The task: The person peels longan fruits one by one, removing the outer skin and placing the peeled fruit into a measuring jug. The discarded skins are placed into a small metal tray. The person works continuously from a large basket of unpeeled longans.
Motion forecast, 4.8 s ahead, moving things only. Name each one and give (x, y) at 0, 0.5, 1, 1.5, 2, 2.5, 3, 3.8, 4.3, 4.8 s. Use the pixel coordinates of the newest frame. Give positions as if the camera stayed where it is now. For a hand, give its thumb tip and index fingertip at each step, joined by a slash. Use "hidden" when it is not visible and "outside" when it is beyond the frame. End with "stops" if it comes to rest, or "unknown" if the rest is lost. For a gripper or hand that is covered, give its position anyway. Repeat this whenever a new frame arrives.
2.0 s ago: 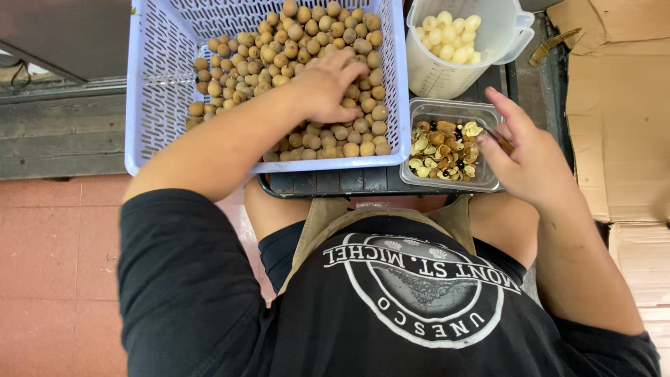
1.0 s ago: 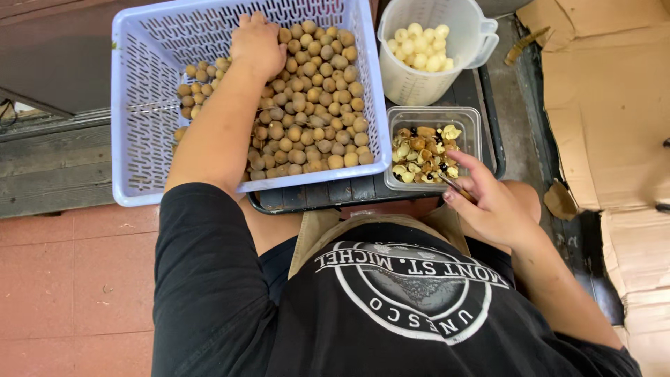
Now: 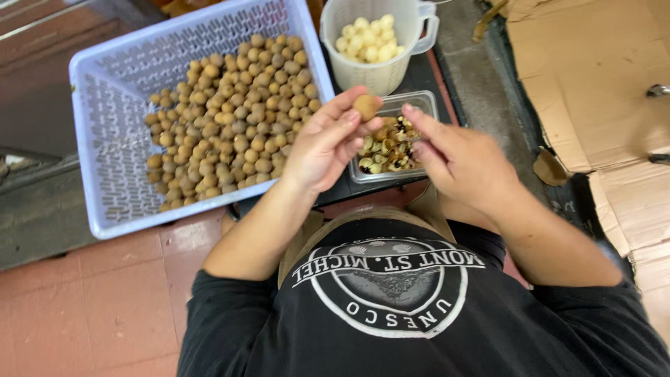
small metal pitting tool: (416, 139) (383, 144) (388, 141) (392, 137) (395, 134) (383, 132) (379, 143) (381, 145) (379, 138) (383, 137)
longan fruit: (365, 107) (366, 132) (363, 129) (363, 130) (364, 131) (368, 130) (370, 140) (371, 139) (365, 136) (364, 131)
left hand: (349, 114)/(364, 90) (356, 132)/(373, 120) (359, 134)/(370, 120) (363, 138)/(366, 137) (360, 140)/(365, 115) (366, 141)/(367, 111) (360, 126)/(374, 134) (366, 120)/(360, 148) (359, 115)/(361, 137) (357, 135)/(365, 113)
right hand: (416, 150)/(404, 111) (394, 150)/(367, 120) (386, 143)/(365, 120) (393, 118)/(377, 102) (404, 147)/(403, 134) (393, 141)/(389, 134) (384, 154)/(391, 147) (385, 152)/(387, 146) (383, 140)/(381, 152) (391, 144)/(381, 125)

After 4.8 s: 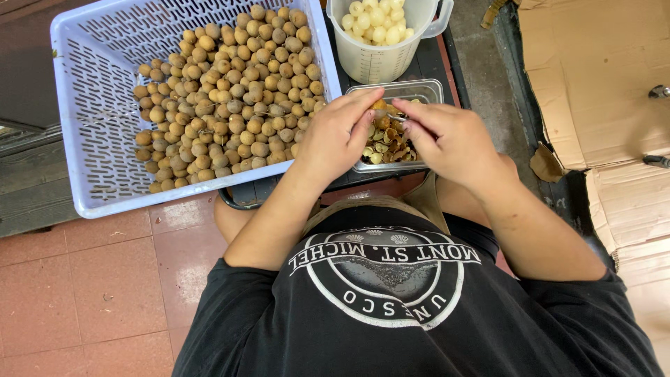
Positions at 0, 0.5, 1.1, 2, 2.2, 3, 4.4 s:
small metal pitting tool: (399, 117) (400, 126) (401, 134) (402, 117) (402, 112) hidden (378, 117)
longan fruit: (379, 109) (382, 107) (375, 90) (384, 104) (385, 106) (376, 114) hidden
left hand: (372, 113)/(382, 89) (371, 109)/(382, 90) (366, 103)/(367, 76) (367, 104)/(379, 92) (367, 103)/(377, 89) (364, 103)/(378, 101) (278, 67)/(286, 39)
right hand: (407, 125)/(398, 104) (407, 118)/(392, 97) (409, 132)/(400, 118) (401, 117)/(389, 87) (403, 116)/(393, 87) (391, 124)/(376, 106) (389, 124)/(373, 98)

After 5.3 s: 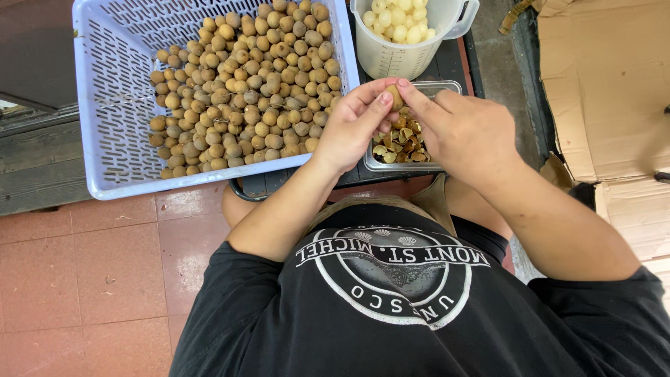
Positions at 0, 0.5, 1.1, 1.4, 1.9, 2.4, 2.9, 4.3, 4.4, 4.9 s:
small metal pitting tool: hidden hidden (425, 127) (434, 109) (422, 108) (415, 113) (412, 114) (400, 108) (399, 106) (402, 98)
longan fruit: (394, 98) (387, 90) (402, 114) (397, 100) (402, 100) (400, 105) (397, 112) (386, 103) (385, 102) (389, 96)
left hand: (388, 97)/(401, 82) (381, 90)/(387, 92) (399, 120)/(403, 101) (391, 113)/(396, 87) (400, 118)/(398, 87) (398, 111)/(406, 88) (390, 79)/(407, 102) (387, 70)/(393, 116) (384, 69)/(389, 112) (392, 67)/(390, 115)
right hand: (420, 115)/(399, 85) (403, 103)/(392, 82) (435, 141)/(432, 127) (436, 124)/(431, 110) (431, 122)/(427, 105) (421, 125)/(422, 111) (421, 127)/(426, 118) (407, 109)/(406, 128) (407, 105)/(405, 124) (413, 102)/(411, 120)

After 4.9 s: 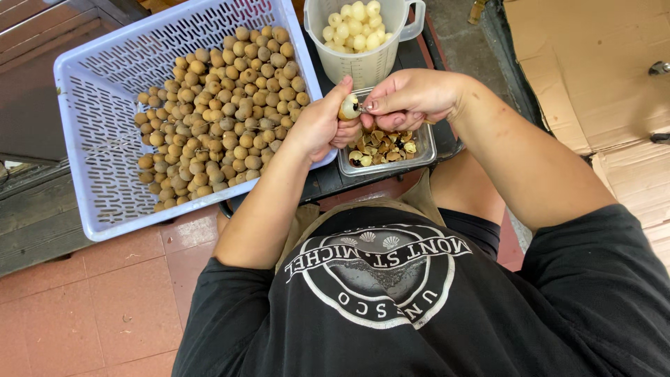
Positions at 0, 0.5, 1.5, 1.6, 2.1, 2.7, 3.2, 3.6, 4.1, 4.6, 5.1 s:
small metal pitting tool: (361, 107) (404, 92) (398, 88) hidden hidden hidden hidden (388, 118) (385, 114) (387, 116) (401, 100)
longan fruit: (349, 107) (346, 109) (370, 109) (352, 106) (360, 114) (369, 121) (368, 122) (368, 114) (367, 108) (366, 116) (359, 109)
left hand: (347, 79)/(353, 124) (348, 110)/(347, 100) (360, 110)/(364, 89) (352, 110)/(355, 86) (364, 125)/(362, 103) (367, 127)/(365, 113) (361, 123)/(358, 117) (357, 118)/(352, 114) (358, 120)/(351, 112) (366, 118)/(360, 98) (351, 107)/(368, 97)
right hand: (372, 109)/(373, 126) (398, 108)/(399, 106) (391, 100)/(392, 93) (393, 110)/(392, 100) (390, 130)/(372, 102) (386, 135)/(373, 115) (386, 127)/(373, 109) (393, 123)/(376, 102) (385, 123)/(375, 95) (389, 119)/(376, 101) (397, 109)/(387, 96)

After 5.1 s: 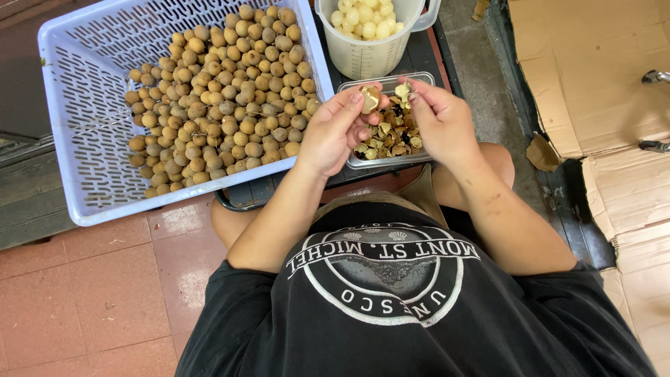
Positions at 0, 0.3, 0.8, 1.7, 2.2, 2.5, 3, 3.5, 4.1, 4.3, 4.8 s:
small metal pitting tool: (411, 92) hidden hidden hidden hidden (403, 134) (407, 121) (396, 122) (397, 126) (395, 126) (385, 125)
longan fruit: (368, 99) (375, 102) (381, 105) (393, 103) (386, 108) hidden hidden hidden hidden hidden hidden
left hand: (361, 97)/(378, 87) (376, 109)/(380, 85) (380, 111)/(384, 81) (404, 110)/(392, 95) (385, 121)/(390, 86) (341, 45)/(326, 19) (276, 122)/(283, 108) (236, 128)/(248, 116) (256, 117)/(259, 109) (255, 124)/(263, 110) (321, 106)/(331, 85)
right hand: (407, 101)/(397, 87) (408, 119)/(400, 87) (402, 121)/(390, 93) (419, 116)/(403, 87) (421, 104)/(410, 81) (403, 142)/(400, 90) (399, 128)/(389, 97) (396, 130)/(393, 109) (395, 132)/(398, 100) (392, 135)/(392, 100) (386, 134)/(373, 98)

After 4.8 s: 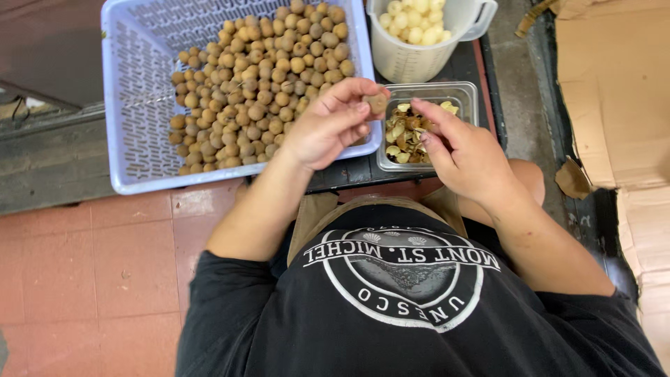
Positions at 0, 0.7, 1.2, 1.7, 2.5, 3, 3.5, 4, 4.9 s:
small metal pitting tool: (425, 132) (428, 126) hidden hidden (443, 121) (437, 113) (427, 107) (431, 114) (432, 116)
longan fruit: (376, 103) (412, 116) (405, 106) (408, 110) (412, 115) (409, 105) (409, 104) (418, 110) (416, 110)
left hand: (364, 107)/(376, 87) (409, 110)/(423, 108) (398, 91)/(405, 108) (422, 125)/(418, 159) (412, 113)/(412, 122) (398, 102)/(410, 89) (400, 104)/(410, 90) (414, 113)/(417, 94) (415, 114)/(422, 100)
right hand: (425, 141)/(416, 104) (444, 132)/(419, 106) (422, 118)/(409, 95) (447, 91)/(439, 75) (427, 119)/(430, 113) (436, 127)/(445, 105) (441, 117)/(436, 110) (442, 120)/(436, 116) (434, 126)/(443, 120)

